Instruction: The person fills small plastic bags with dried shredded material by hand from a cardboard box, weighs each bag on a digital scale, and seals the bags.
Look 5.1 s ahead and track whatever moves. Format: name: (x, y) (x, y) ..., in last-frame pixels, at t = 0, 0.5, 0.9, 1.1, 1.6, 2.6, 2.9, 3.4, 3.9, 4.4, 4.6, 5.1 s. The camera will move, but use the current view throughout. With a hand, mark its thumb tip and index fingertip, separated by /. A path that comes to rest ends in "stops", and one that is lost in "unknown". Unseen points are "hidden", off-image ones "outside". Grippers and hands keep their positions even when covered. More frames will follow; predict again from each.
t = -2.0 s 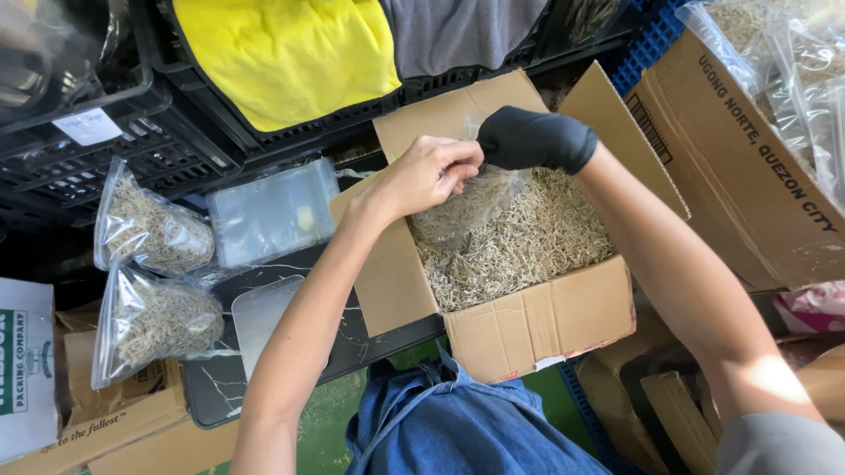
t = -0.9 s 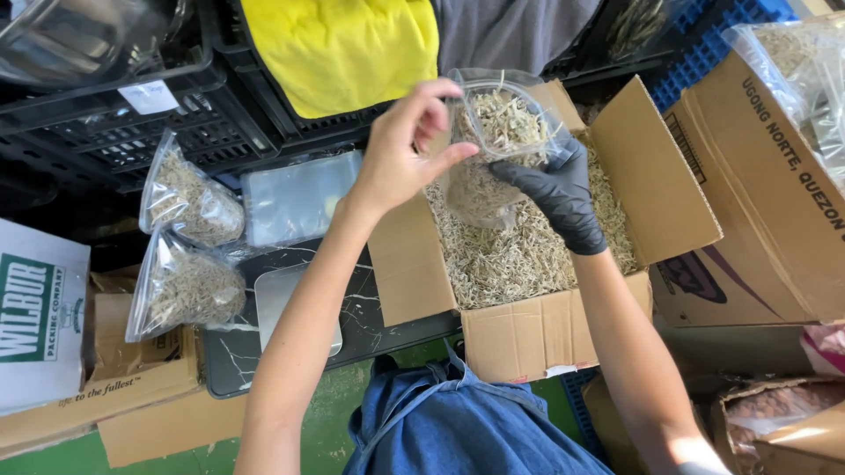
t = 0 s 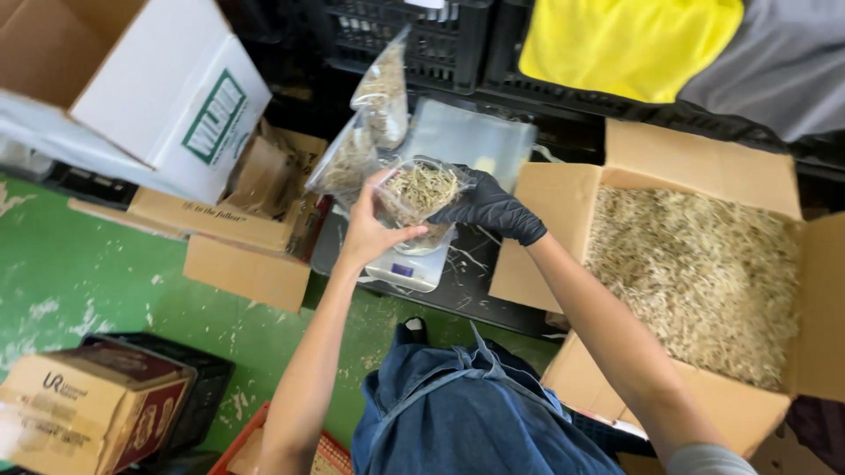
pinch of dried shreds: hidden hidden hidden hidden hidden hidden hidden (403, 187) (522, 153) hidden hidden hidden
left hand: (422, 234)/(390, 171) (414, 241)/(383, 177) (407, 237)/(375, 170) (388, 221)/(351, 166) (348, 216)/(336, 206) (338, 213)/(331, 208) (339, 215)/(333, 209) (341, 216)/(335, 210) (484, 253)/(488, 245) (545, 272)/(552, 270) (514, 270)/(522, 269) (459, 266)/(466, 262)
right hand: (419, 207)/(410, 139) (388, 186)/(382, 165) (398, 193)/(389, 166) (404, 167)/(407, 151) (402, 181)/(399, 174) (403, 192)/(400, 186) (395, 186)/(394, 182) (397, 182)/(391, 178) (516, 137)/(501, 128) (610, 197)/(608, 182) (510, 179)/(505, 161) (403, 207)/(397, 187)

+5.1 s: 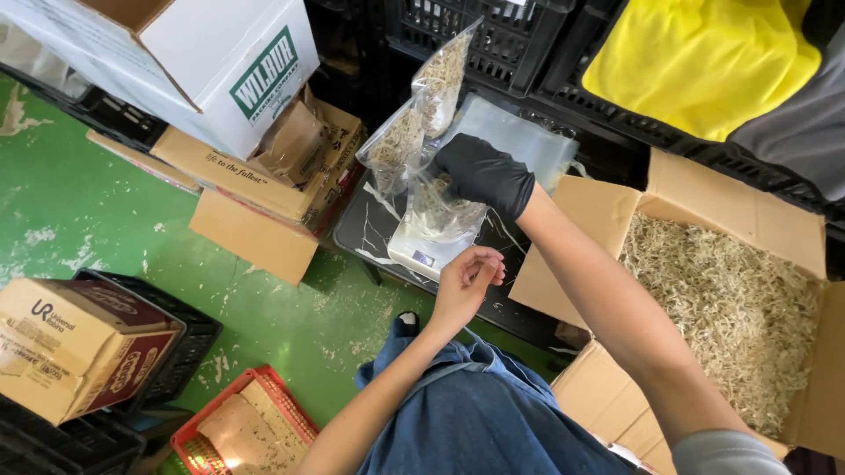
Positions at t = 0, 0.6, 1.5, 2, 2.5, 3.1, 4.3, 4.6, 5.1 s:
pinch of dried shreds: hidden (453, 172) (679, 247) hidden hidden hidden hidden hidden hidden
left hand: (495, 261)/(503, 258) (499, 256)/(508, 256) (618, 240)/(625, 242) (519, 230)/(537, 224) (535, 246)/(551, 246) (582, 259)/(599, 261) (501, 222)/(526, 218) (524, 229)/(550, 225) (582, 258)/(607, 261)
right hand: (440, 195)/(437, 175) (452, 171)/(444, 157) (673, 252)/(691, 228) (521, 170)/(512, 157) (642, 254)/(649, 230) (675, 282)/(676, 269) (475, 152)/(471, 141) (603, 201)/(604, 182) (613, 302)/(618, 294)

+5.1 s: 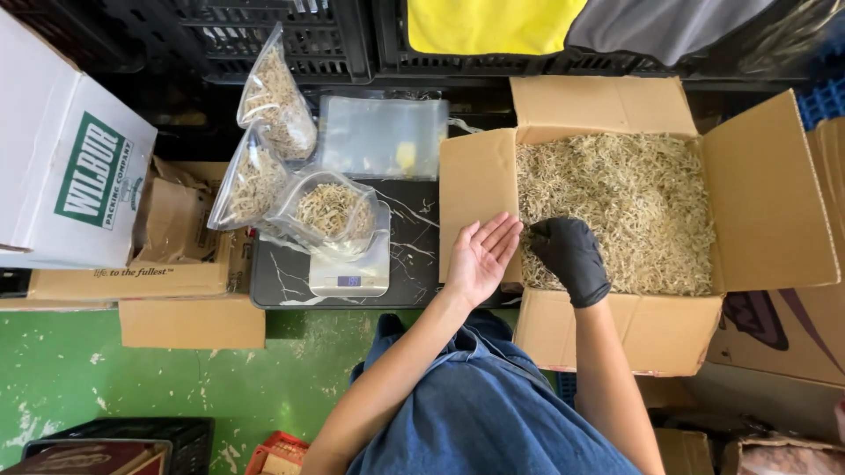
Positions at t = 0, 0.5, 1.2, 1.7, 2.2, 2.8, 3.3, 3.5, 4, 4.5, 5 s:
clear zip bag of dried shreds: (329, 216) (329, 216) (329, 216) (329, 216) (335, 220) (365, 213) (363, 212) (363, 202) (387, 194) (388, 191) (354, 214)
left hand: (481, 221)/(505, 212) (468, 221)/(490, 210) (466, 221)/(487, 211) (441, 256)/(448, 235) (321, 265)/(266, 221) (301, 186)/(322, 175) (284, 184)/(316, 201) (275, 183)/(308, 156) (288, 194)/(323, 150) (268, 192)/(299, 139) (262, 198)/(300, 142)
right hand: (532, 243)/(534, 233) (549, 256)/(547, 236) (538, 243)/(534, 233) (464, 217)/(461, 185) (353, 235)/(342, 170) (369, 143)/(383, 167) (380, 138)/(391, 174) (403, 149)/(401, 175) (448, 164)/(444, 159) (455, 191)/(467, 164) (432, 170)/(444, 103)

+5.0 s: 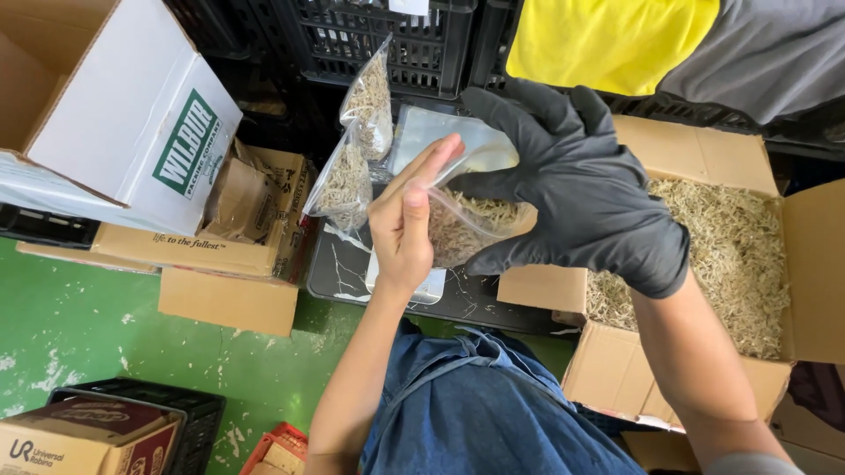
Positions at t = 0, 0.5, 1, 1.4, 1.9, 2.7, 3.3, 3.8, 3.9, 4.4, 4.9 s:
clear zip bag of dried shreds: (469, 218) (478, 209) (496, 222) (506, 240) (502, 246) (428, 277) (363, 281) (325, 245) stops
clear zip bag: hidden hidden hidden hidden hidden hidden hidden hidden hidden (446, 147) (546, 183)
left hand: (415, 189)/(453, 143) (400, 180)/(433, 136) (435, 168)/(461, 161) (481, 186)/(486, 171) (506, 195)/(509, 205) (415, 249)/(415, 260) (293, 302)/(299, 310) (287, 266)/(279, 270) (294, 267)/(278, 265) (377, 266)/(364, 253) (531, 246)/(541, 240)
right hand: (541, 188)/(564, 127) (552, 196)/(555, 89) (565, 154)/(564, 164) (575, 156)/(563, 171) (538, 167)/(536, 176) (420, 236)/(418, 240) (376, 223)/(373, 229) (393, 181)/(392, 160) (439, 181)/(440, 142) (473, 157)/(472, 150) (605, 169)/(593, 161)

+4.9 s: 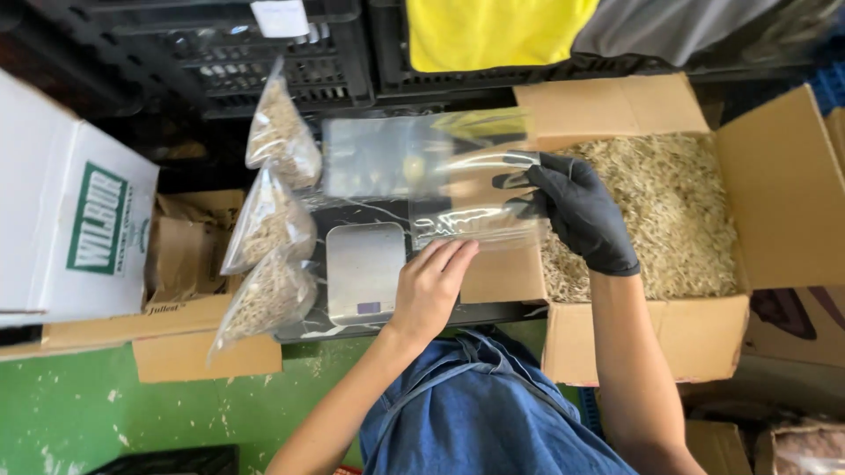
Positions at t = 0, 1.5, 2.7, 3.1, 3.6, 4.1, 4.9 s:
clear zip bag: (473, 185) (568, 173) (542, 242) (595, 241) (569, 264) (509, 261) (526, 219)
left hand: (474, 252)/(481, 244) (577, 286)/(575, 276) (442, 209)/(441, 219) (457, 244)/(450, 250) (624, 303)/(661, 201) (547, 277)/(470, 185) (565, 236)/(484, 139)
right hand: (525, 161)/(514, 151) (571, 184)/(557, 162) (570, 314)/(575, 252) (684, 276)/(649, 234) (660, 249)/(652, 218) (528, 254)/(516, 177) (514, 253)/(525, 216)

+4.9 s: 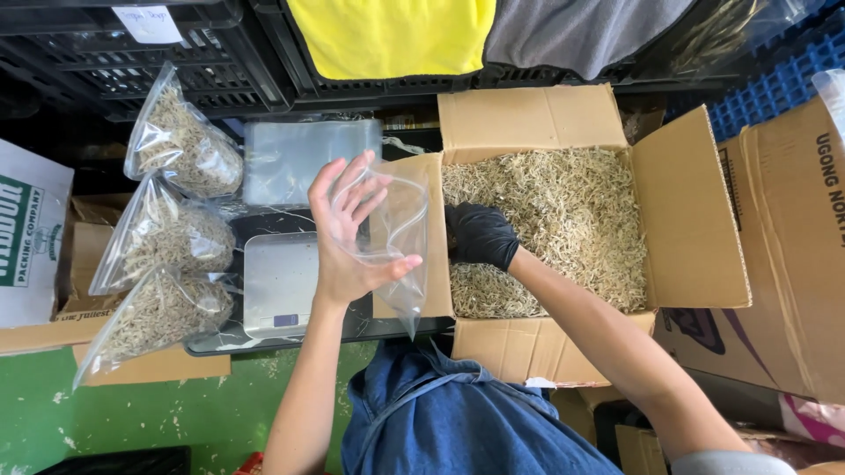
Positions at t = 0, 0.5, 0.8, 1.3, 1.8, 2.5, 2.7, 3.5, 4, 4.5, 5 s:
clear zip bag: (385, 244) (368, 229) (376, 225) (399, 216) (401, 208) (430, 189) (496, 159) (540, 194) (552, 185) (549, 184) (545, 193)
handful of dried shreds: hidden hidden hidden hidden (468, 201) (516, 181) (541, 174) (592, 170) (603, 163) (586, 172) (577, 174)
left hand: (425, 261)/(341, 159) (389, 248)/(297, 149) (396, 242)/(305, 140) (421, 238)/(336, 130) (427, 232)/(344, 123) (456, 211)/(368, 97) (526, 195)/(474, 93) (579, 239)/(573, 163) (579, 228)/(575, 155) (576, 222)/(573, 149) (575, 234)/(577, 156)
right hand: (436, 263)/(451, 225) (456, 242)/(446, 210) (469, 225)/(459, 188) (470, 249)/(461, 201) (452, 255)/(443, 207) (507, 209)/(515, 167) (536, 196)/(552, 154) (574, 211)/(587, 142) (573, 200)/(582, 132) (573, 190)/(569, 148) (564, 176)/(617, 69)

